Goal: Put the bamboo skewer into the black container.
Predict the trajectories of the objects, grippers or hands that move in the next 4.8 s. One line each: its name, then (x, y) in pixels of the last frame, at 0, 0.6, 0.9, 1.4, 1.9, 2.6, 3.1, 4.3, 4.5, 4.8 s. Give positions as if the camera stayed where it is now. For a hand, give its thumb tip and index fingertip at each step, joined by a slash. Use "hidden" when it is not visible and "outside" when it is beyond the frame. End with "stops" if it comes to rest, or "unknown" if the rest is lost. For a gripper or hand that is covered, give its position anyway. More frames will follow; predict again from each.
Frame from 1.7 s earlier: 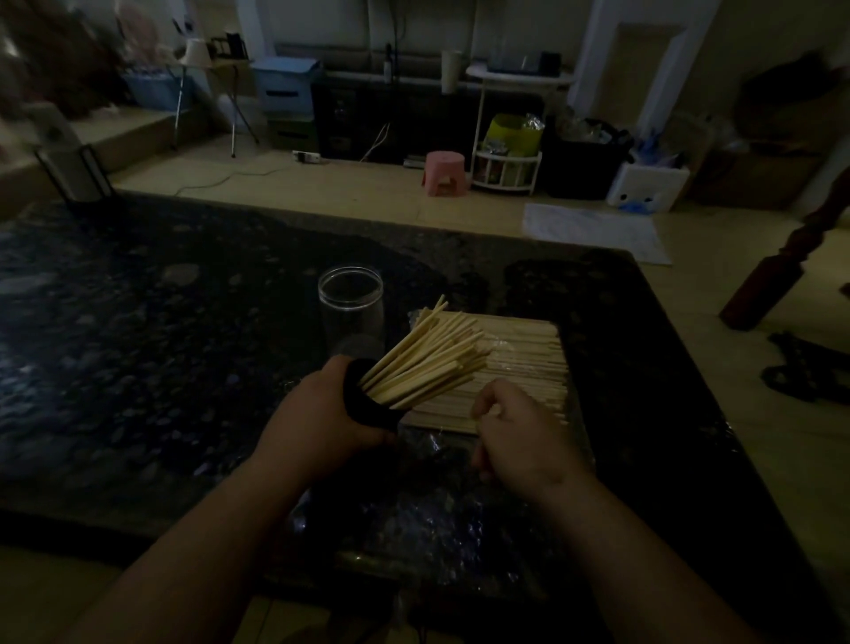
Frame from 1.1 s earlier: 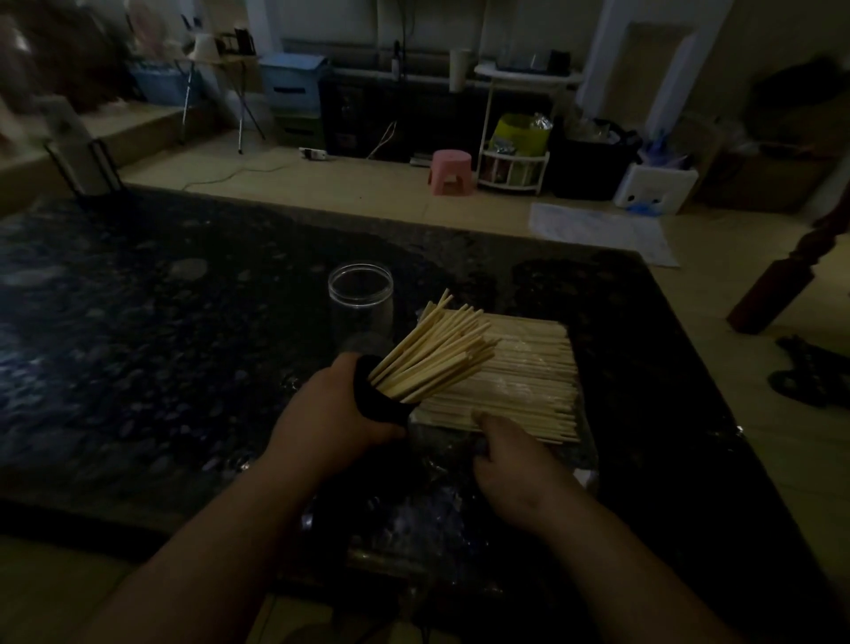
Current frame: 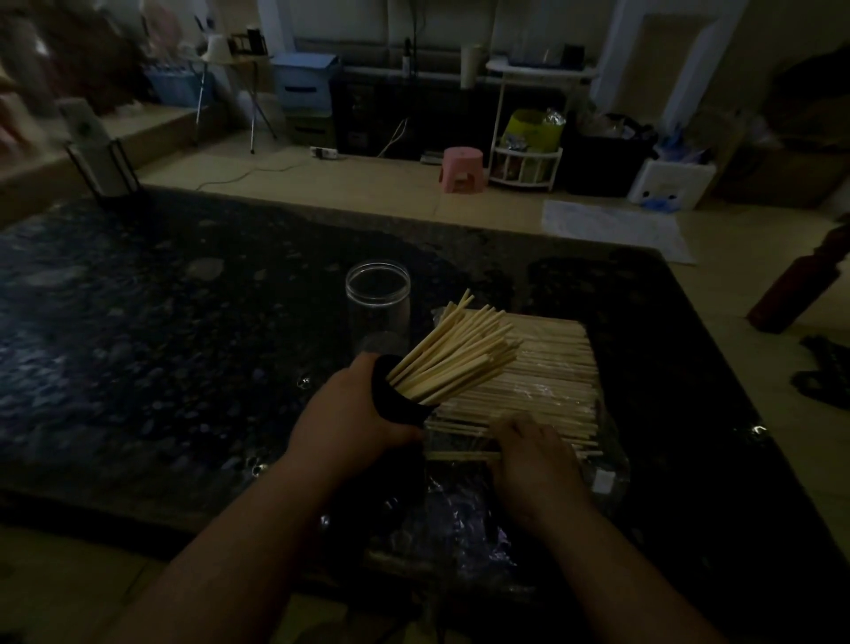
small bunch of bamboo skewers: (509, 455) (510, 469) (517, 480) (552, 456) (563, 391) (556, 371) (499, 386) hidden hidden hidden
left hand: (426, 430)/(398, 354) (424, 430)/(396, 355) (425, 429)/(399, 355) (426, 432)/(397, 357) (426, 442)/(400, 358) (425, 452)/(406, 363) (428, 457)/(412, 363) (424, 436)/(397, 355) stops
right hand: (492, 454)/(490, 415) (481, 464)/(481, 453) (480, 472)/(481, 452) (491, 439)/(515, 448) (533, 382)/(547, 384) (528, 347)/(520, 355) (566, 346)/(541, 353) (500, 452)/(487, 466) (500, 460)/(486, 450) (479, 457)/(485, 403)

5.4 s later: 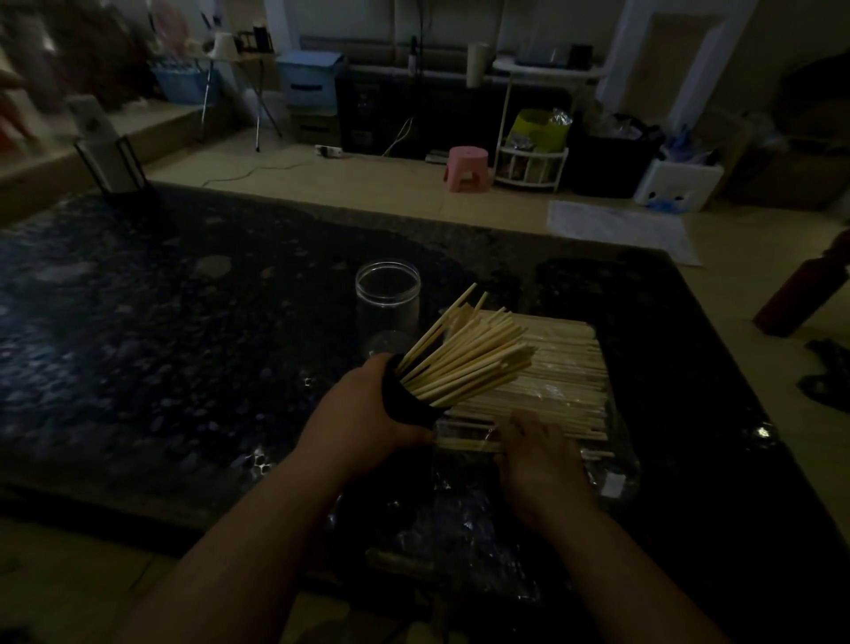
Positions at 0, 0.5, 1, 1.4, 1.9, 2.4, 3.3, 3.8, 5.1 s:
small bunch of bamboo skewers: (521, 447) (525, 452) (524, 470) (533, 476) (553, 458) (586, 411) (573, 380) (517, 390) hidden
left hand: (434, 435)/(408, 353) (432, 434)/(410, 352) (432, 431)/(408, 352) (433, 436)/(407, 353) (434, 436)/(408, 353) (434, 445)/(409, 356) (435, 453)/(419, 362) (436, 456)/(425, 364) (437, 448)/(420, 360)
right hand: (497, 449)/(497, 417) (501, 459)/(501, 438) (486, 469)/(478, 444) (497, 467)/(491, 439) (495, 449)/(513, 448) (530, 385)/(545, 384) (536, 349)/(532, 375) (555, 348)/(554, 362) (557, 360)/(543, 357)

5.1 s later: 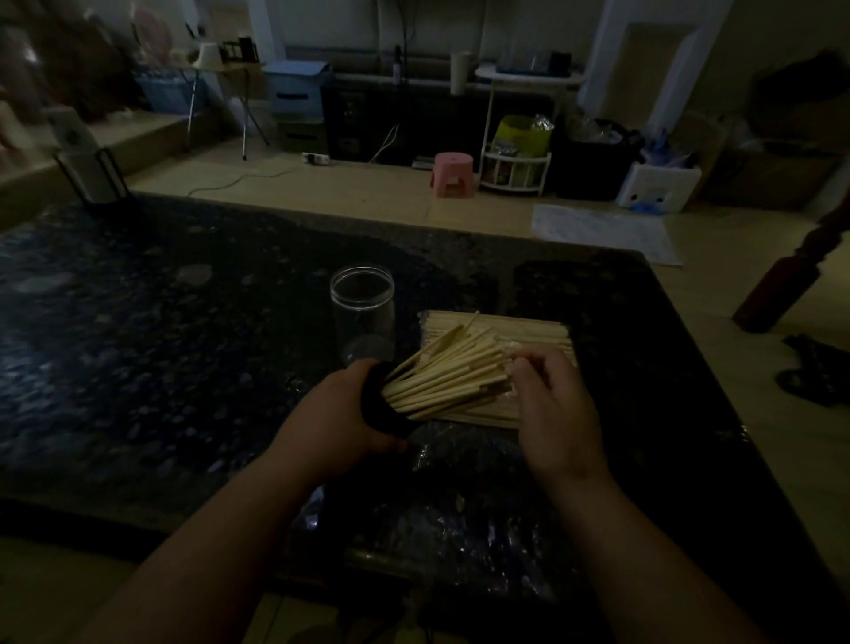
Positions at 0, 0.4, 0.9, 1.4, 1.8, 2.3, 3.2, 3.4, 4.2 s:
small bunch of bamboo skewers: hidden hidden hidden (490, 435) (492, 450) (499, 470) (535, 408) (548, 393) (524, 371)
left hand: (407, 446)/(391, 361) (403, 432)/(378, 357) (401, 428)/(373, 356) (400, 427)/(372, 353) (401, 429)/(374, 354) (401, 429)/(374, 355) (402, 440)/(382, 361) (406, 448)/(390, 364) (404, 452)/(391, 365)
right hand: (518, 357)/(505, 354) (492, 403)/(492, 430) (467, 457)/(467, 410) (478, 440)/(470, 400) (484, 445)/(476, 442) (476, 468)/(468, 423) (494, 404)/(517, 413) (510, 382)/(526, 379) (500, 343)/(483, 367)

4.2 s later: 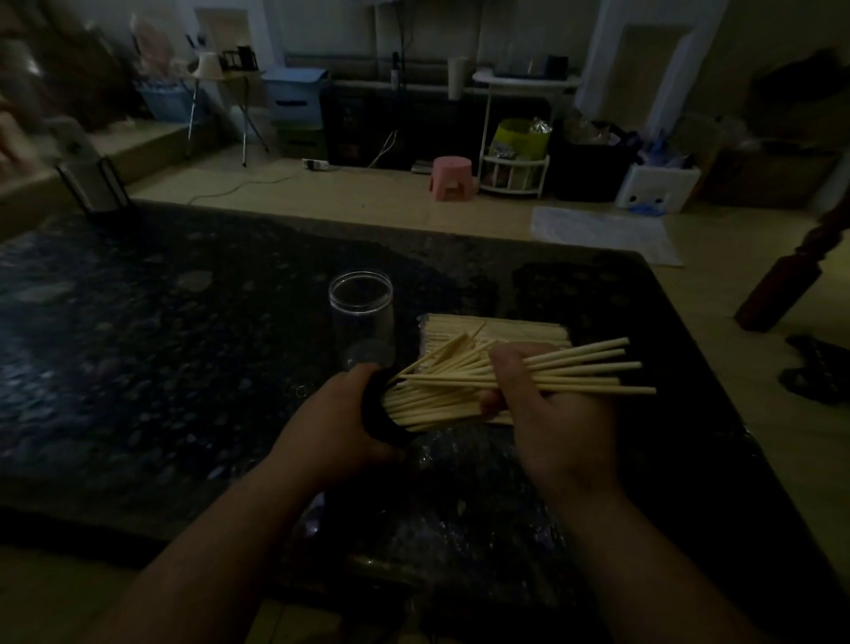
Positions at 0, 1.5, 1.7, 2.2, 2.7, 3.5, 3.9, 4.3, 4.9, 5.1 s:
small bunch of bamboo skewers: (522, 373) (460, 390) hidden hidden hidden hidden hidden hidden hidden hidden
small bunch of bamboo skewers: hidden hidden hidden hidden hidden hidden hidden (496, 439) (500, 469) (510, 480)
left hand: (404, 456)/(391, 369) (409, 459)/(394, 367) (411, 460)/(394, 368) (407, 449)/(392, 368) (402, 436)/(381, 360) stops
right hand: (498, 345)/(482, 370) (494, 349)/(504, 329) (464, 379)/(479, 325) (502, 361)/(497, 327) (485, 433)/(485, 453) (463, 447)/(471, 400) (467, 438)/(467, 401) (466, 434)/(467, 413) (469, 452)/(461, 445) (493, 528)/(484, 479)

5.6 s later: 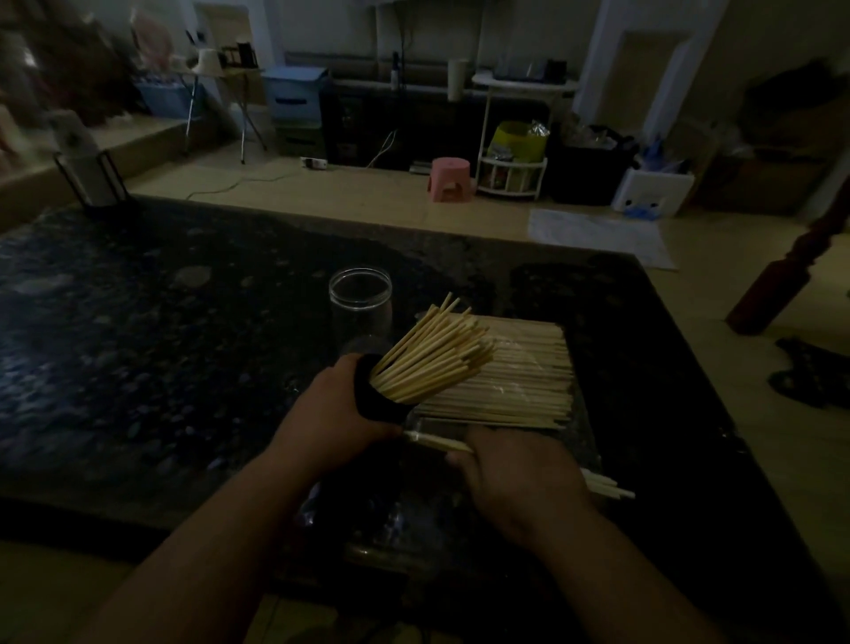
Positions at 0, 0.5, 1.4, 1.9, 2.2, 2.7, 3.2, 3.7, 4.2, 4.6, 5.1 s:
small bunch of bamboo skewers: (518, 463) (544, 407) (565, 369) (507, 372) (474, 384) hidden hidden hidden hidden hidden hidden
left hand: (404, 429)/(382, 356) (406, 434)/(386, 360) (406, 449)/(389, 361) (408, 452)/(393, 368) (409, 455)/(398, 369) (411, 449)/(396, 370) (412, 451)/(401, 366) (410, 446)/(399, 369) (401, 432)/(383, 357) (400, 430)/(372, 354) (398, 431)/(372, 354)
right hand: (445, 442)/(461, 437) (500, 396)/(524, 397) (544, 329)/(519, 324) (477, 355)/(480, 358) (484, 341)/(499, 334) (498, 346)/(499, 326) (449, 385)/(488, 318) (494, 352)/(494, 326) (500, 401)/(494, 412) (477, 453)/(461, 436) (459, 446)/(466, 400)

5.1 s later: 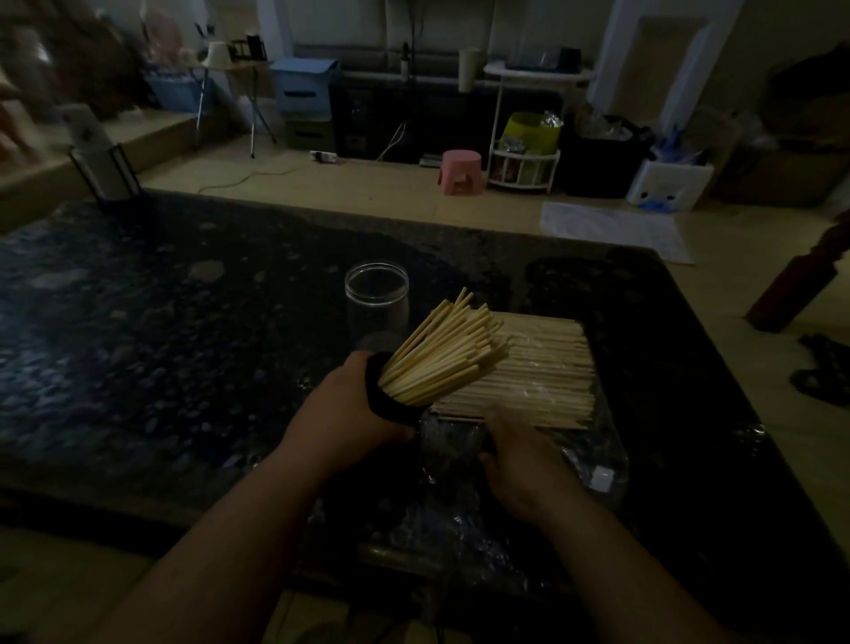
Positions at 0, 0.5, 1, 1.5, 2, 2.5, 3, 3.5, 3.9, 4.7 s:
small bunch of bamboo skewers: hidden hidden (506, 435) (519, 468) (540, 460) (558, 386) (583, 350) (534, 364) (496, 378) hidden
left hand: (418, 430)/(390, 352) (416, 429)/(392, 352) (416, 432)/(391, 352) (416, 433)/(393, 353) (417, 432)/(396, 356) (420, 435)/(396, 357) (420, 448)/(407, 361) (422, 452)/(407, 363) (422, 450)/(408, 360) (425, 449)/(411, 367)
right hand: (478, 446)/(485, 398) (482, 442)/(485, 399) (489, 437)/(482, 422) (479, 461)/(481, 451) (471, 447)/(484, 438) (524, 379)/(543, 388) (559, 321)/(544, 311) (520, 331)/(507, 366) (528, 330)/(525, 324) (476, 360)/(512, 310)

